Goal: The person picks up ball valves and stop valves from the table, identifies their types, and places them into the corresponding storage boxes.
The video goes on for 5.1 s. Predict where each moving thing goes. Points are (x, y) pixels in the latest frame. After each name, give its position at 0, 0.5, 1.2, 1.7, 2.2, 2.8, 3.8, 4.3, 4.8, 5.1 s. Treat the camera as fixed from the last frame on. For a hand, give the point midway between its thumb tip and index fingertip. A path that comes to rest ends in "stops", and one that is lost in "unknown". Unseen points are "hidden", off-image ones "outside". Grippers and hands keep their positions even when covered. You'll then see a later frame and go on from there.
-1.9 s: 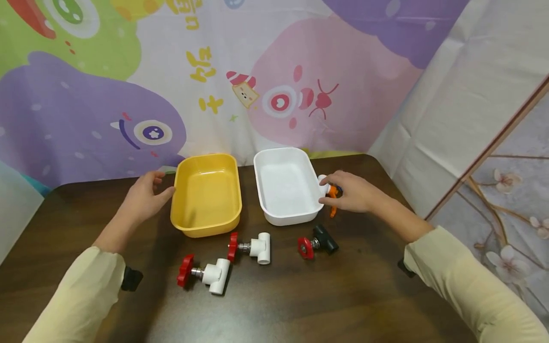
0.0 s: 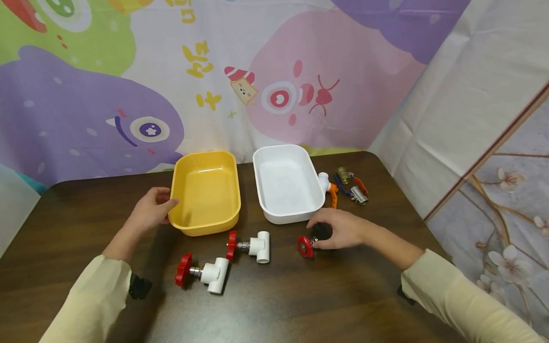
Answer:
black stop valve with red handwheel: (315, 241) (314, 241) (313, 242) (313, 240) (309, 238) (297, 229) (272, 212) (262, 209) (253, 207) (248, 206)
right hand: (306, 233) (306, 239) (309, 242) (309, 240) (304, 238) (293, 230) (269, 214) (260, 210) (251, 209) (247, 207)

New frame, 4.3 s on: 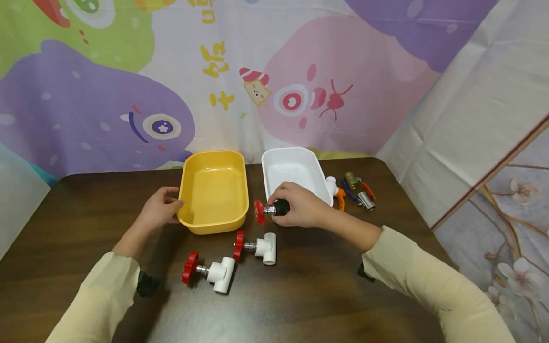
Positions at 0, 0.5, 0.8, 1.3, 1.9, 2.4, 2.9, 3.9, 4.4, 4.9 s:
black stop valve with red handwheel: (272, 210) (263, 208) (258, 206) (248, 206) (240, 203) (233, 202) (228, 202) (221, 202) (218, 203) (216, 206)
right hand: (269, 211) (260, 210) (256, 208) (246, 208) (239, 205) (233, 204) (229, 203) (222, 203) (219, 204) (217, 207)

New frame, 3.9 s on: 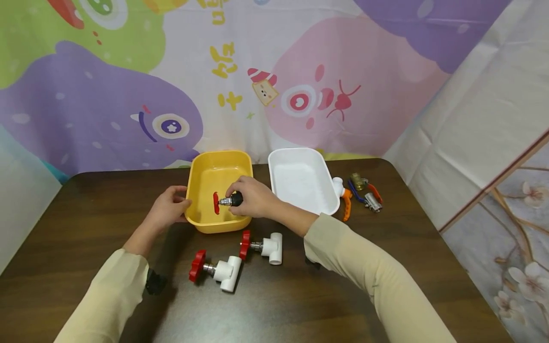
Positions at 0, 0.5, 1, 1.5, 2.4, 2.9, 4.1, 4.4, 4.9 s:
black stop valve with red handwheel: (228, 201) (225, 203) (223, 205) (221, 204) (219, 206) (218, 206) stops
right hand: (229, 203) (226, 204) (224, 206) (222, 205) (221, 207) (220, 207) stops

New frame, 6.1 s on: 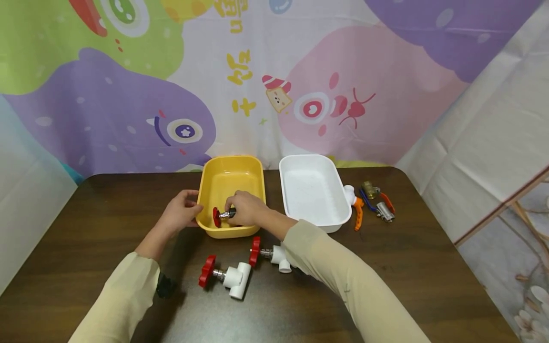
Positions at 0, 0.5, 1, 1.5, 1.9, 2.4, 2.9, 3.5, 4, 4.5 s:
right hand: (227, 216) (228, 217) (228, 217) (228, 217) (228, 214) (229, 209) (234, 204) (242, 202) (248, 205) (254, 210)

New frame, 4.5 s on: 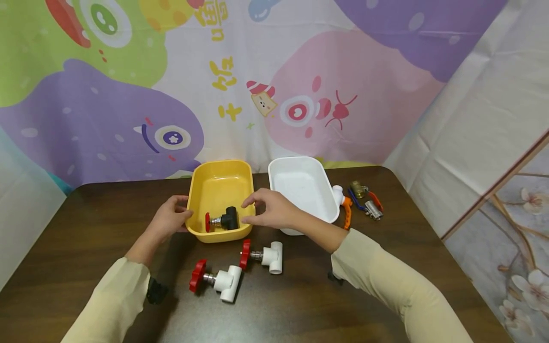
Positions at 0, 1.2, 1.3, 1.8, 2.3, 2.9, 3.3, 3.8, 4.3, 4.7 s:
right hand: (242, 213) (252, 228) (252, 229) (252, 237) (253, 245) (254, 249) (253, 256) stops

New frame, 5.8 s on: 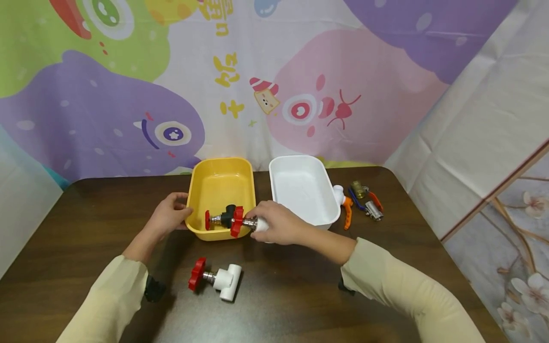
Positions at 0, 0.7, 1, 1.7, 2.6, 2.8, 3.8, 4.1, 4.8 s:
white stop valve with red handwheel: (256, 224) (253, 215) (251, 210) (243, 202) (237, 197) (236, 196) (232, 196) stops
right hand: (249, 225) (244, 216) (243, 212) (236, 204) (230, 199) (229, 199) stops

